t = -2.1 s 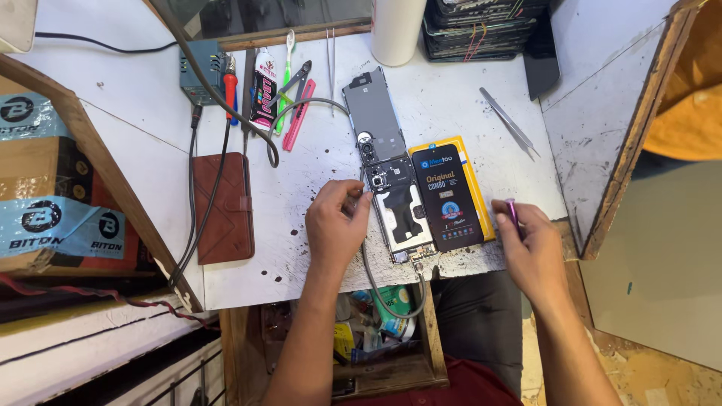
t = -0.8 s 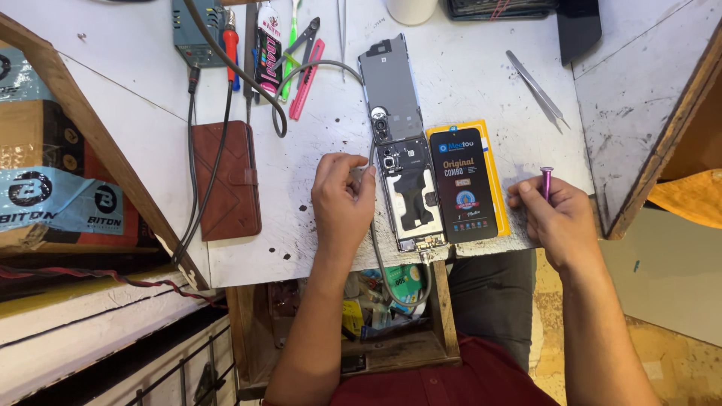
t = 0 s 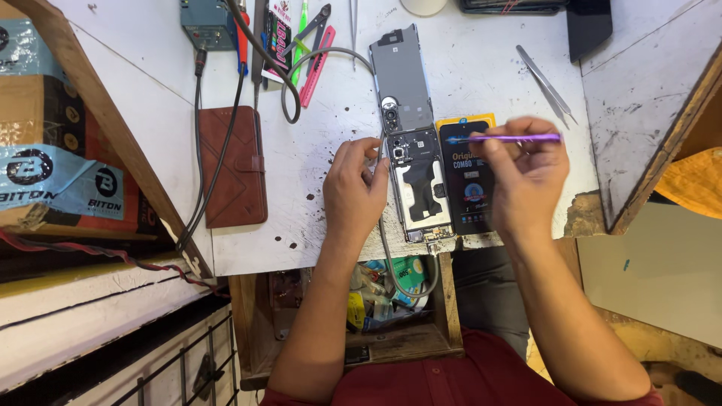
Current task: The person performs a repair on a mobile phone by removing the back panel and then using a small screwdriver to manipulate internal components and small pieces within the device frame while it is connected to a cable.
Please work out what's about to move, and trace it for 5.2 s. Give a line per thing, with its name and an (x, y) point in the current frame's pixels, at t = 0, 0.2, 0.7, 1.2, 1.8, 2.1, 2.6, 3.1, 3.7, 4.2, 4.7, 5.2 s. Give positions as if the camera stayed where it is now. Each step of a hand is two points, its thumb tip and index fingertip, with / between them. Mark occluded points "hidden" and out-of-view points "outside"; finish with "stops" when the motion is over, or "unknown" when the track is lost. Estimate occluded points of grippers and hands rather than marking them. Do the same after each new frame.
small purple screwdriver: (508, 138) (470, 131) (450, 123) (443, 128) (429, 134) (425, 134) (427, 134) (427, 138) (421, 138) (424, 136) (430, 134) (435, 131)
left hand: (385, 162)/(377, 146) (382, 163)/(377, 147) (383, 163)/(378, 146) (384, 162)/(380, 148) (386, 164)/(382, 151) (386, 163)/(382, 151) (386, 163)/(382, 152) (387, 165)/(383, 156) (388, 165)/(384, 155) (388, 164)/(387, 157) (390, 165)/(389, 160) (410, 177)/(403, 155)
right hand: (491, 141)/(511, 127) (456, 138)/(520, 95) (436, 139)/(481, 93) (433, 140)/(470, 102) (420, 144)/(442, 120) (423, 141)/(445, 127) (421, 141)/(443, 127) (417, 145)/(435, 134) (421, 142)/(430, 133) (418, 142)/(428, 138) (420, 147)/(434, 138) (422, 147)/(443, 141)

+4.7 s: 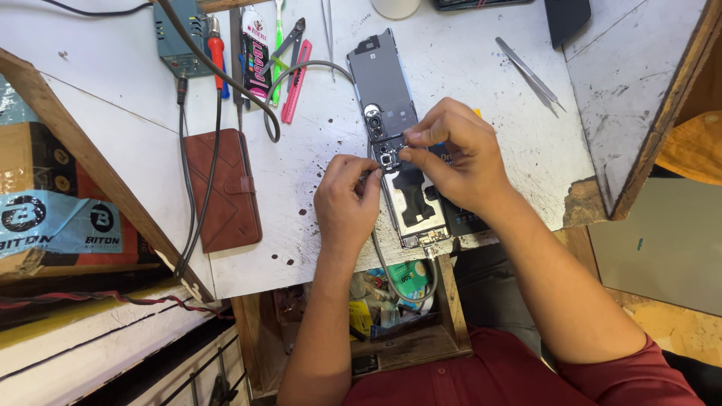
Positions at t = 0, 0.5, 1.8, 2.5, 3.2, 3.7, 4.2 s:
small purple screwdriver: (411, 140) (416, 137) (406, 149) (407, 146) (414, 142) (503, 117) (508, 130)
left hand: (377, 173)/(376, 168) (399, 184)/(389, 162) (374, 181)/(385, 172) (374, 179)/(386, 171) (376, 178)/(386, 171) (305, 160)/(301, 132) (320, 153)/(329, 139)
right hand: (403, 154)/(415, 144) (405, 153)/(425, 146) (401, 156)/(416, 150) (411, 146)/(422, 132) (411, 154)/(426, 130) (498, 121)/(540, 98) (517, 125)/(545, 112)

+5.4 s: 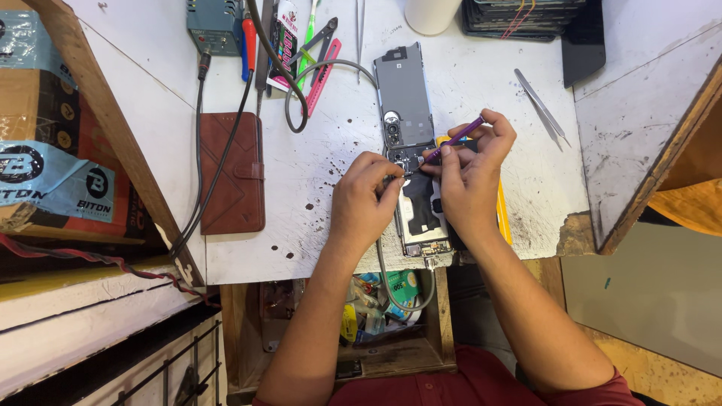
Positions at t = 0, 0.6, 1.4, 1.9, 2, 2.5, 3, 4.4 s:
small purple screwdriver: (451, 141) (491, 127) (484, 142) (437, 132) (425, 147) (413, 149) (413, 151) (413, 158)
left hand: (401, 181)/(398, 175) (399, 177)/(396, 156) (383, 165)/(376, 133) (399, 180)/(386, 140) stops
right hand: (446, 149)/(483, 112) (481, 135)/(531, 110) (478, 149)/(524, 123) (453, 144)/(451, 108) (432, 152)/(423, 133) (411, 161)/(407, 147) stops

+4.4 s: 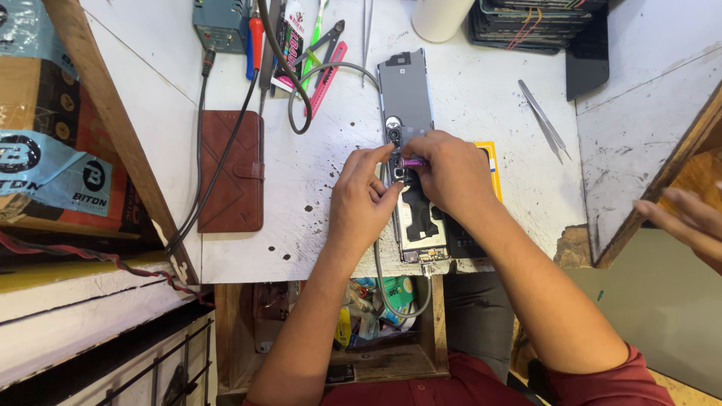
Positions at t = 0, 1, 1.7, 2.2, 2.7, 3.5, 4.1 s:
right hand: (418, 164)/(407, 154) (417, 163)/(408, 152) (421, 160)/(406, 159) (422, 161)/(409, 158) (617, 200)/(608, 184) (649, 222)/(634, 203) (721, 198)/(714, 187)

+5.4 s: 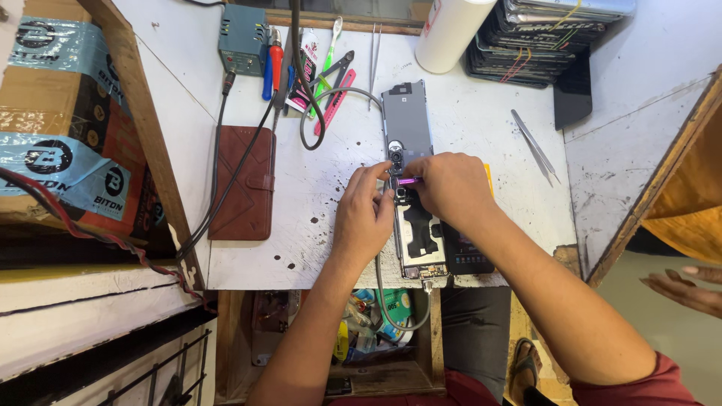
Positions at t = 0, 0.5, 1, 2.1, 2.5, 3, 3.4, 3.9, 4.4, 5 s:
small purple screwdriver: (412, 180) (410, 183) (414, 185) (427, 182) (412, 186) (404, 195) (407, 197) (619, 185) (612, 190) (515, 191)
right hand: (417, 181)/(408, 177) (417, 184)/(408, 177) (415, 185)/(408, 179) (417, 182)/(417, 176) (418, 186)/(408, 178) (413, 186)/(416, 182) (406, 194)/(416, 176) (585, 168)/(570, 180) (567, 188)/(601, 169) (507, 187)/(494, 190)

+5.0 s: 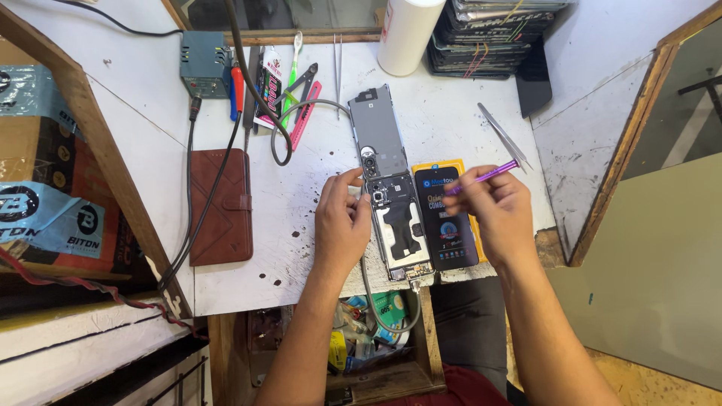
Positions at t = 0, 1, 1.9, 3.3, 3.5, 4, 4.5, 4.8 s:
small purple screwdriver: (483, 177) (412, 170) (393, 184) (402, 183) (398, 180) (401, 179) (404, 179) (401, 160)
right hand: (475, 174)/(464, 179) (402, 185)/(433, 147) (390, 190)/(404, 174) (393, 190)/(417, 171) (392, 192)/(413, 174) (400, 188)/(418, 168) (401, 188)/(422, 167) (397, 172)/(425, 141)

